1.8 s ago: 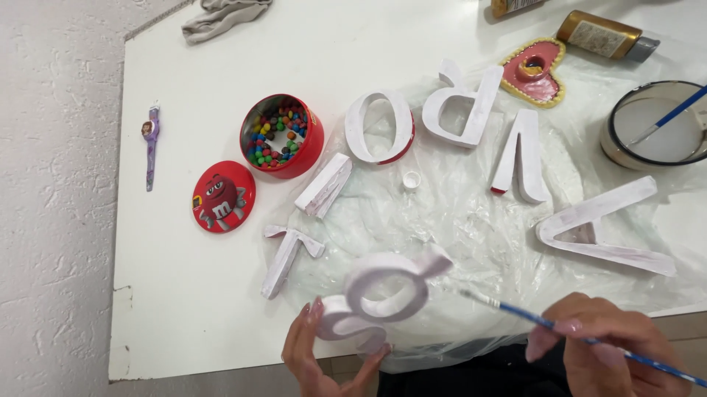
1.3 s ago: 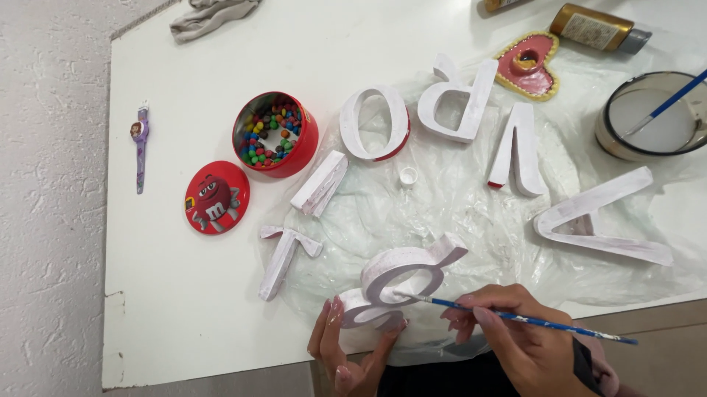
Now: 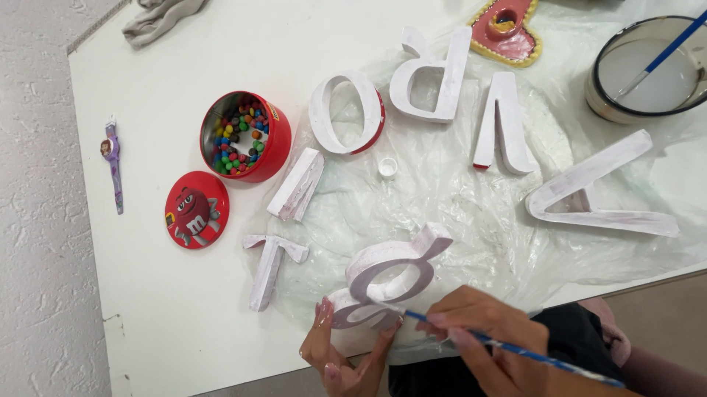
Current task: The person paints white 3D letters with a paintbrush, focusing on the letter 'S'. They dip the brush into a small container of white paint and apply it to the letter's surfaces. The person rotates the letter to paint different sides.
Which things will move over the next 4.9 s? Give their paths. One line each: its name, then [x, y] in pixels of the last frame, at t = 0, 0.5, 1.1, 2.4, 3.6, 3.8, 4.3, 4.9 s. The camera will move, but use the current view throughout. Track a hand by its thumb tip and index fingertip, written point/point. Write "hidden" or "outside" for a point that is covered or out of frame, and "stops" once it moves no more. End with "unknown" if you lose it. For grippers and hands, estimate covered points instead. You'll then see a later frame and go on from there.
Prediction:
blue paint-stained paintbrush: [495, 344] [513, 326] [493, 338] [496, 338] [467, 365] [477, 348] [482, 350] [480, 344]
left hand: [395, 315]/[323, 366] [396, 313]/[327, 364] [399, 314]/[332, 361] [402, 315]/[339, 357] [401, 316]/[337, 358] stops
right hand: [450, 324]/[427, 316] [467, 315]/[442, 313] [446, 317]/[432, 315] [445, 314]/[438, 312] [428, 336]/[431, 324] [426, 328]/[416, 313] [432, 324]/[422, 313] [430, 320]/[413, 308]

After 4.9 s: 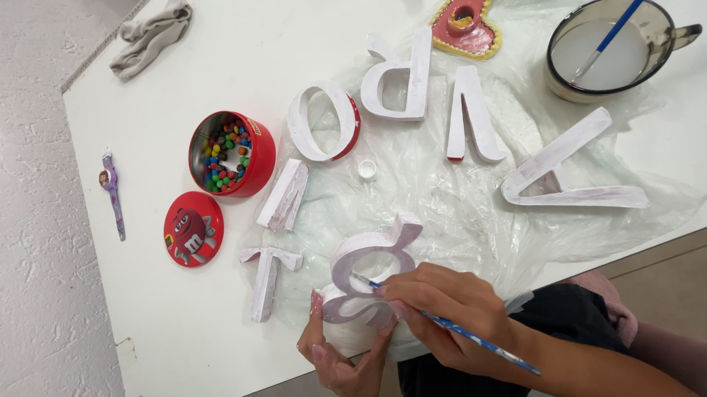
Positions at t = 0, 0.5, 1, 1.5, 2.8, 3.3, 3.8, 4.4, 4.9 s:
white 3D letter g: [368, 279] [347, 291] [362, 309] [363, 314] [366, 313] [362, 308] [432, 272] [410, 275] [344, 300]
blue paint-stained paintbrush: [444, 323] [565, 254] [472, 274] [460, 262] [471, 278] [490, 195] [349, 160] [462, 145] [449, 310]
left hand: [390, 311]/[314, 349] [374, 336]/[253, 335] [377, 387]/[271, 319] [373, 387]/[275, 316] [376, 387]/[281, 312] [385, 368]/[266, 331] [353, 285]/[379, 261] [340, 291]/[368, 264] [303, 389]/[280, 313]
right hand: [396, 305]/[381, 295] [620, 276]/[547, 260] [441, 264]/[417, 263] [446, 255]/[428, 265] [452, 274]/[427, 279] [466, 185]/[450, 176] [338, 172]/[343, 170] [448, 150]/[435, 157] [430, 302]/[415, 286]

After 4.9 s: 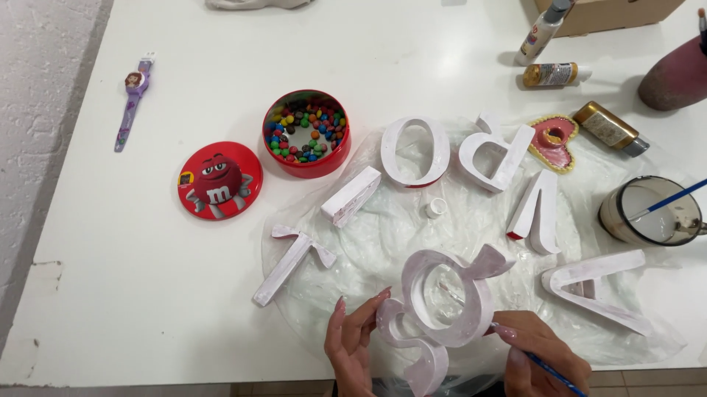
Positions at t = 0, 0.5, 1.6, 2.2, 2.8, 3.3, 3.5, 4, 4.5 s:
white 3D letter g: [436, 316] [438, 321] [442, 322] [440, 321] [440, 321] [439, 318] [439, 317] [444, 292] [446, 289]
blue paint-stained paintbrush: [535, 360] [535, 353] [546, 346] [545, 347] [544, 346] [540, 348] [563, 342] [522, 332] [532, 352]
left hand: [376, 391]/[340, 305] outside/[346, 305] outside/[350, 306] outside/[351, 305] outside/[351, 303] outside/[348, 300] outside/[351, 303] [472, 358]/[385, 293] [471, 354]/[390, 291]
right hand: [512, 347]/[500, 328] [517, 336]/[513, 322] [521, 337]/[513, 320] [528, 333]/[514, 315] [545, 343]/[530, 328] [515, 337]/[498, 322] [563, 330]/[549, 319] [506, 312]/[502, 304] [491, 312]/[481, 310]

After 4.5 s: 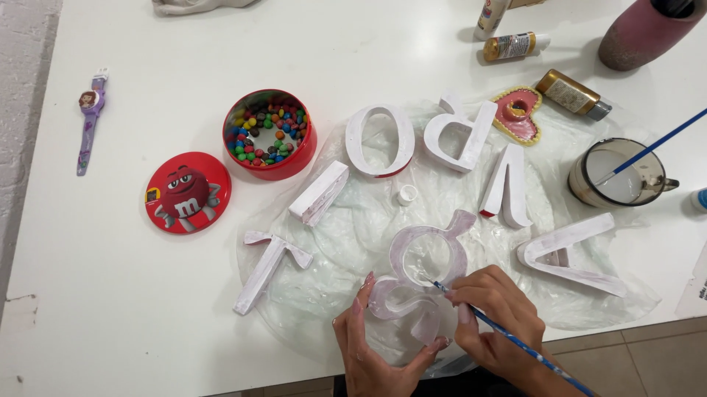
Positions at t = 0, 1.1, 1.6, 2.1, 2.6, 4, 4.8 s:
white 3D letter g: [420, 278] [412, 278] [415, 279] [414, 277] [414, 276] [415, 273] [440, 293]
blue paint-stained paintbrush: [503, 332] [445, 226] [547, 193] [499, 225] [488, 282] [521, 263] [550, 330]
left hand: [450, 339]/[365, 286] [438, 336]/[361, 275] [437, 338]/[364, 274] [437, 335]/[362, 277] [441, 330]/[362, 280] [442, 328]/[363, 280] [440, 327]/[402, 321]
right hand: [461, 297]/[451, 296] [428, 241]/[421, 244] [465, 214]/[459, 219] [473, 229]/[473, 227] [446, 266]/[437, 265] [487, 255]/[474, 265] [530, 314]/[510, 306]

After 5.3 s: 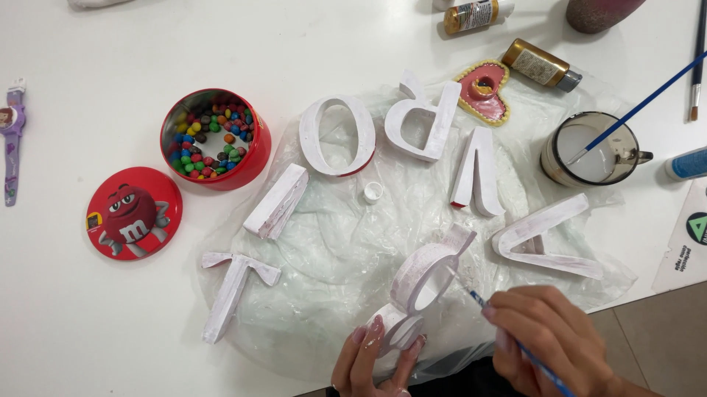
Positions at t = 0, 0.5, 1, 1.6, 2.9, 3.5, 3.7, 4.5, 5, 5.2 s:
white 3D letter g: [419, 293] [414, 287] [398, 285] [408, 286] [393, 295] [393, 295] [397, 288] [420, 300] [418, 291] [417, 289]
blue paint-stained paintbrush: [508, 333] [494, 331] [612, 331] [583, 314] [435, 215] [570, 270] [573, 289] [486, 377] [460, 379] [460, 376]
left hand: [413, 329]/[396, 396] [420, 327]/[372, 322] [433, 341]/[320, 328] [436, 338]/[339, 329] [373, 214]/[368, 191] [438, 345]/[348, 291] [435, 344]/[341, 296] [400, 342]/outside [396, 338]/[383, 395] [394, 335]/[383, 394]
right hand: [491, 324]/[484, 311] [470, 326]/[470, 312] [657, 340]/[617, 348] [670, 367]/[629, 332] [429, 220]/[418, 218] [617, 292]/[574, 263] [604, 296]/[580, 285] [485, 378]/[462, 361] [460, 369]/[440, 366] [458, 368]/[440, 364]

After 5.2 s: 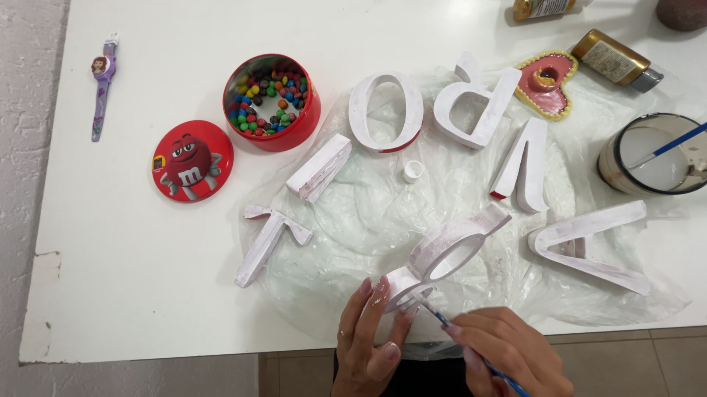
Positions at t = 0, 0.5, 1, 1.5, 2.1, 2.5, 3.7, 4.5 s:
blue paint-stained paintbrush: [468, 346] [475, 343] [475, 341] [467, 341] [481, 345] [506, 340] [465, 336] [484, 341]
left hand: [408, 306]/[389, 345] [406, 305]/[390, 341] [405, 303]/[391, 337] [409, 308]/[393, 338] [406, 303]/[390, 336] [408, 301]/[393, 333] [442, 311]/[379, 325] [428, 297]/[399, 342]
right hand: [467, 338]/[450, 332] [468, 331]/[453, 322] [474, 333]/[460, 327] [462, 331]/[449, 327] [449, 325]/[434, 317] [467, 317]/[452, 312] [458, 352]/[456, 331] [485, 365]/[473, 337]

